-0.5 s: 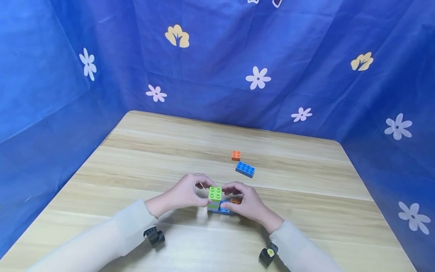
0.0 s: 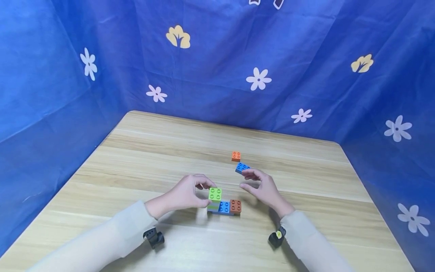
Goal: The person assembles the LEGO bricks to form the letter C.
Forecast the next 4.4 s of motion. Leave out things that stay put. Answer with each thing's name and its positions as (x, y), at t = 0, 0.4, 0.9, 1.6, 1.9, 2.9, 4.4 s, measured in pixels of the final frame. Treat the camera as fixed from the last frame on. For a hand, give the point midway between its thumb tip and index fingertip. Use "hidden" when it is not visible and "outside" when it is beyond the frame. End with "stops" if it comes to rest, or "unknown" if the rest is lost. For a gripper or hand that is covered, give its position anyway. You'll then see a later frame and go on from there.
long blue LEGO brick: (243, 168) (243, 168) (246, 170) (246, 169) (243, 172) (230, 192) (229, 193)
left hand: (202, 197) (203, 197) (202, 197) (202, 197) (202, 197) (202, 197) (211, 195)
right hand: (230, 180) (237, 170) (235, 170) (236, 170) (232, 174) (219, 194) (218, 196)

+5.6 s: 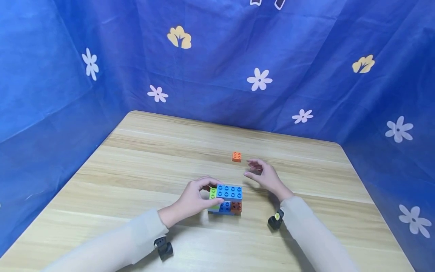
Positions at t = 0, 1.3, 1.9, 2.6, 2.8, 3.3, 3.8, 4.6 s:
small orange LEGO brick: (237, 156) (236, 158) (239, 162) (242, 187) (244, 193) (244, 198) stops
right hand: (235, 167) (225, 158) (228, 162) (231, 189) (231, 196) stops

